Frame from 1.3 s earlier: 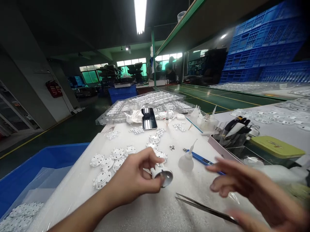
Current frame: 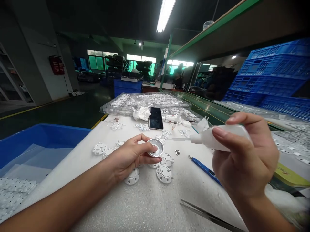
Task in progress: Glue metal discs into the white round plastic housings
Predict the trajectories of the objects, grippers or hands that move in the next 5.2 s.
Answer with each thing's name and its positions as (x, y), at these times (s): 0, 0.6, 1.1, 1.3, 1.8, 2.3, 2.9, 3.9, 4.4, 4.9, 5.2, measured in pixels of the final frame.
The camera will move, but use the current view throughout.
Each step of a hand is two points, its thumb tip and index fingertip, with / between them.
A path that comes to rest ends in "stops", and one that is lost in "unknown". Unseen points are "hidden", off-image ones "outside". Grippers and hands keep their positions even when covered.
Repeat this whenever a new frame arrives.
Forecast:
white round plastic housing: (155, 148) (157, 150) (156, 148) (157, 152) (168, 171) (169, 177) (168, 177) (169, 178) (171, 184) (171, 182) (175, 176)
translucent glue bottle: (220, 138) (200, 139) (214, 133) (207, 127) (203, 179) stops
thin metal rod tool with black knob: outside outside outside outside outside outside (281, 198) (286, 220) outside outside outside
left hand: (158, 147)/(149, 143) (161, 151)/(155, 145) (159, 148)/(151, 142) (162, 152)/(153, 146) (174, 171)/(164, 161) (178, 178)/(168, 173) (175, 178)/(165, 168) (176, 179)/(167, 168) (180, 185)/(171, 176) (180, 183)/(169, 171) (181, 185)/(168, 172)
right hand: (213, 125)/(226, 122) (195, 132)/(205, 128) (210, 122)/(215, 121) (209, 130)/(218, 130) (206, 186)/(218, 187) outside outside outside outside outside (201, 184)/(192, 166)

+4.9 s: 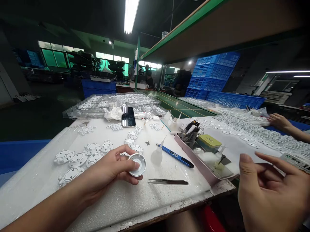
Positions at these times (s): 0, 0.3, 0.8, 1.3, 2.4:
white round plastic housing: (136, 164) (137, 158) (135, 167) (129, 170) (136, 128)
left hand: (142, 162)/(135, 156) (141, 164)/(131, 156) (129, 145)/(131, 142) (119, 125)/(117, 124) (135, 126)/(136, 126)
right hand: (235, 155)/(249, 151) (152, 157)/(150, 147) (141, 164)/(138, 166) (136, 166)/(136, 167) (141, 131)/(141, 131)

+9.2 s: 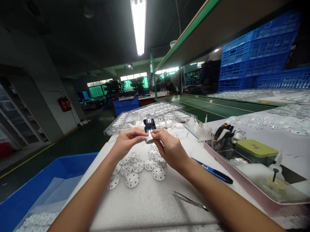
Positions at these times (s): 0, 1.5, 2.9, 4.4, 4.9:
white round plastic housing: (151, 138) (150, 137) (173, 176) (164, 166) (165, 166)
left hand: (147, 138)/(148, 136) (152, 144)/(149, 137) (173, 181)/(178, 172) (169, 165)/(166, 162) (169, 166)/(169, 165)
right hand: (155, 138)/(153, 141) (155, 140)/(157, 141) (184, 180)/(176, 173) unknown

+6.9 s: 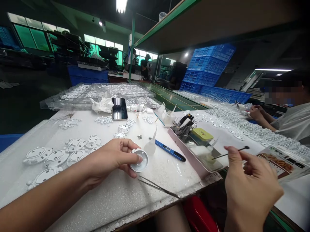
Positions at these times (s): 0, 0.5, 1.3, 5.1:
white round plastic housing: (139, 160) (135, 157) (134, 155) (134, 158)
thin metal rod tool with black knob: (230, 153) (189, 157) (164, 159) (224, 158)
left hand: (148, 159)/(143, 155) (145, 159)/(140, 154) (143, 158)/(139, 153) (143, 156)/(139, 152)
right hand: (230, 149)/(229, 149) (194, 157)/(190, 156) (168, 158)/(163, 156) (215, 130)/(216, 121)

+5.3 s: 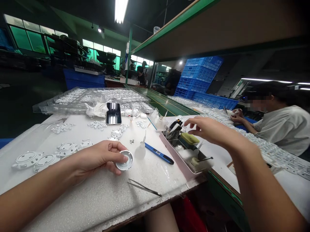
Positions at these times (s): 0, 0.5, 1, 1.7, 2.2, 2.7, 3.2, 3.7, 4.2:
slim black hand tool: hidden (179, 125) (182, 120) (181, 115) (178, 124) hidden hidden hidden hidden
slim black hand tool: hidden hidden hidden hidden hidden (180, 127) (188, 116) (182, 124) (182, 124)
right hand: (189, 127)/(186, 126) (179, 125)/(182, 125) (187, 111)/(187, 112) (190, 104)/(190, 104) (182, 119)/(182, 119) (182, 119)/(183, 122) (195, 103)/(195, 105) (193, 111)/(198, 110) (146, 120)/(146, 123)

